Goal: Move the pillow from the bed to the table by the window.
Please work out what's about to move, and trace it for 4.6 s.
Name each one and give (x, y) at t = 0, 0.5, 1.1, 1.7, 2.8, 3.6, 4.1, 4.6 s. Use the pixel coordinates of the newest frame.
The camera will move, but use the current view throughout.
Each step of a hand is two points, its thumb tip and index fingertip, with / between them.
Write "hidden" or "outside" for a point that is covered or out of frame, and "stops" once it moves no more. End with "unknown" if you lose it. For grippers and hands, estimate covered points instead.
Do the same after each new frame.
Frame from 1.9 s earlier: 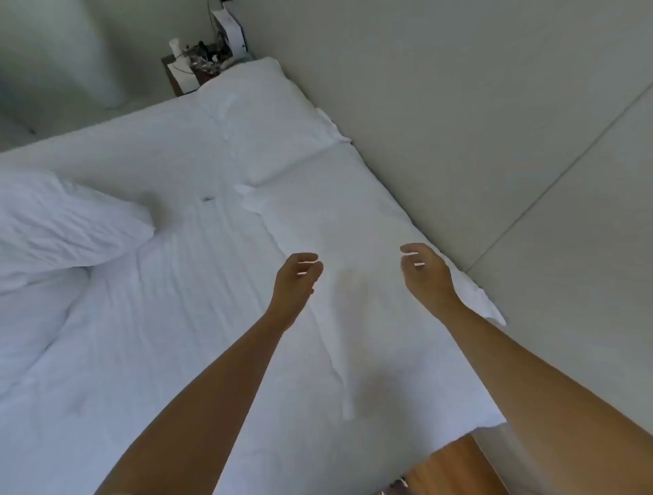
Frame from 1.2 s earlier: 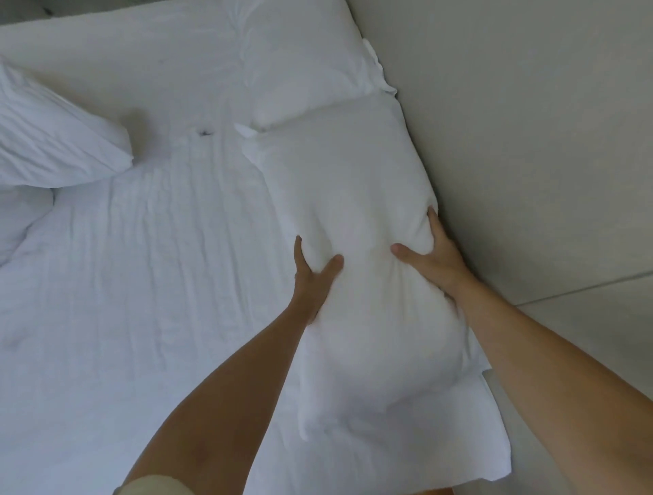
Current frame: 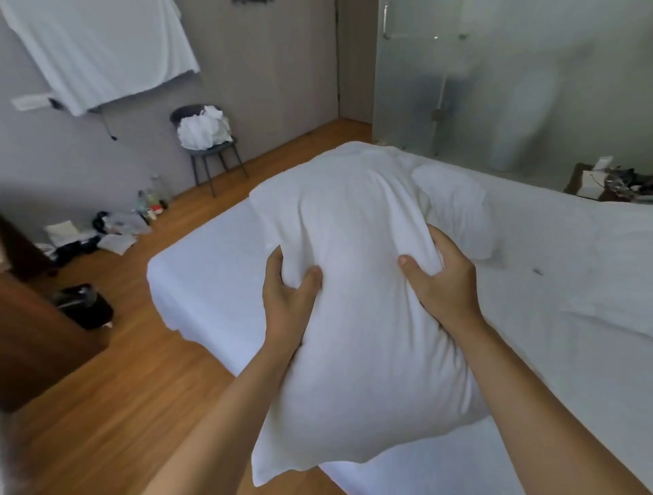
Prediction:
white pillow: (359, 311) (140, 292) (15, 221) outside outside outside outside outside
left hand: (316, 267)/(291, 245) (75, 265)/(43, 250) outside outside outside outside outside (10, 178)/(1, 180)
right hand: (403, 257)/(418, 225) (160, 234)/(172, 207) (19, 171)/(21, 152) outside outside outside outside outside

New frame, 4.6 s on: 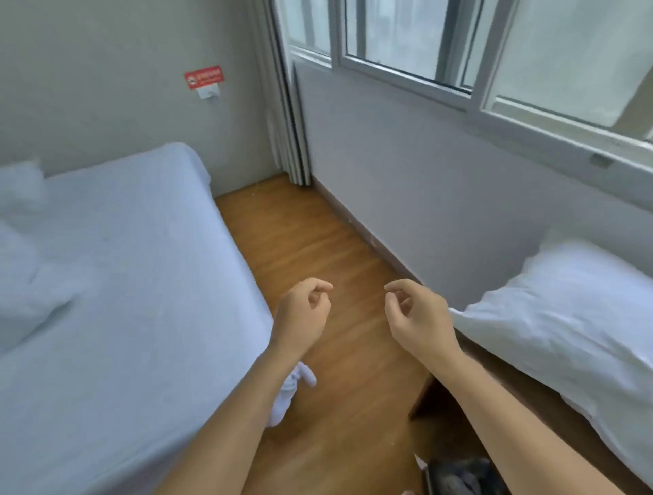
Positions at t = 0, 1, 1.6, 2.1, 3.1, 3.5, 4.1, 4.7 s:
left hand: (320, 296)/(332, 290) outside unknown
right hand: (388, 296)/(382, 292) outside outside unknown

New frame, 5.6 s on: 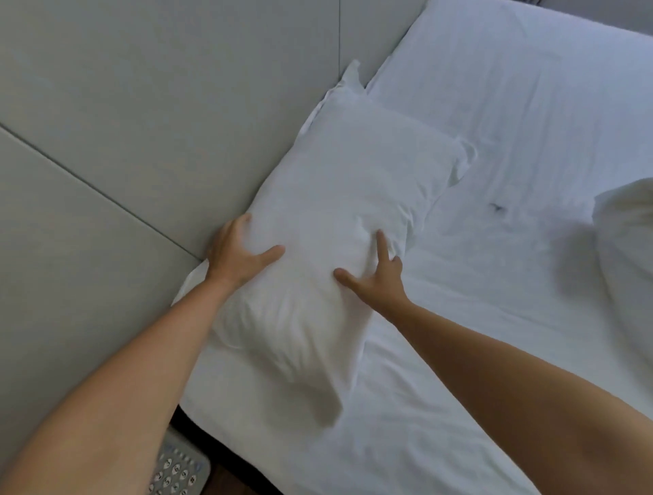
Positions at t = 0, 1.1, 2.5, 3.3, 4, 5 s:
white pillow: (332, 230) outside hidden hidden hidden hidden
left hand: (285, 248)/(249, 219) outside unknown
right hand: (335, 272)/(381, 231) outside unknown

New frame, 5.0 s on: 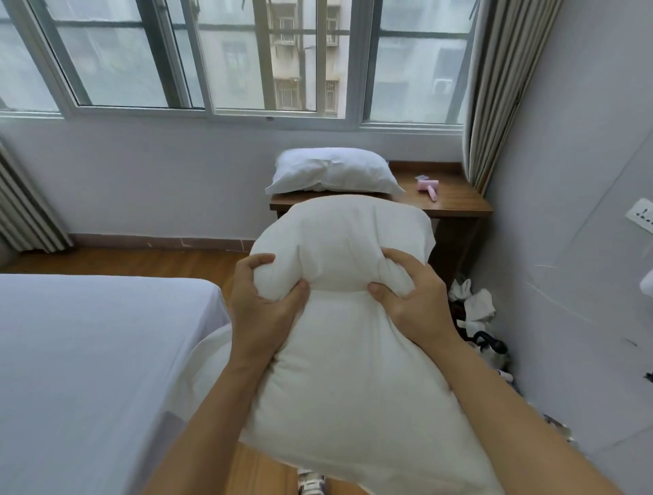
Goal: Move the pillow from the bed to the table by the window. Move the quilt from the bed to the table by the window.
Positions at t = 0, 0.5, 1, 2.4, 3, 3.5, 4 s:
white pillow: (342, 337) (312, 180) (316, 128) (323, 134) (328, 126) (328, 126) hidden
left hand: (305, 284)/(273, 259) (299, 166)/(284, 151) (310, 115)/(306, 104) (316, 122)/(321, 123) (275, 133)/(276, 135) (211, 168)/(213, 171) (161, 261)/(163, 264)
right hand: (370, 286)/(382, 251) (336, 173)/(343, 157) (334, 126)/(344, 118) (326, 118)/(331, 124) (294, 129)/(293, 130) (226, 154)/(219, 151) (170, 221)/(152, 214)

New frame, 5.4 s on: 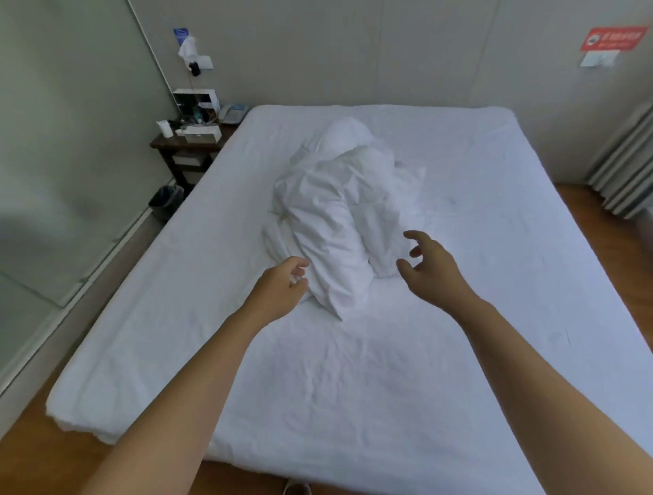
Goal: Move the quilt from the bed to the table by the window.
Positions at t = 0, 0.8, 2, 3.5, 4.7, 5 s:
white quilt: (345, 209) (333, 215) (328, 226) (320, 269) (347, 279) (346, 270)
left hand: (304, 279)/(307, 264) (314, 175)/(306, 157) (331, 231)/(321, 239) (313, 285)/(325, 273) (352, 241)/(328, 222) (340, 243)/(318, 221)
right hand: (399, 261)/(406, 234) (336, 196)/(347, 169) (313, 142)/(340, 112) (342, 292)/(342, 270) (355, 219)/(352, 210) (394, 214)/(419, 198)

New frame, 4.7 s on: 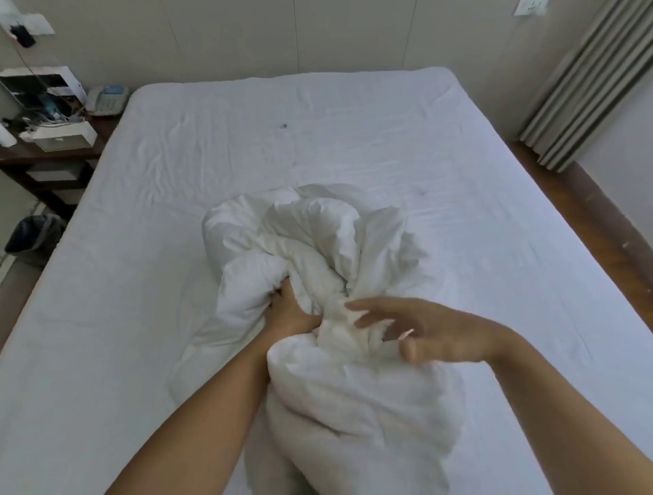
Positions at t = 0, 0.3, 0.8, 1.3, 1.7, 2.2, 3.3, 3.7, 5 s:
white quilt: (326, 332) (324, 314) (319, 316) (313, 317) (327, 326) (327, 323) outside hidden hidden
left hand: (335, 304)/(288, 270) (316, 307)/(274, 272) unknown
right hand: (383, 359)/(350, 297) (389, 255)/(412, 218) unknown

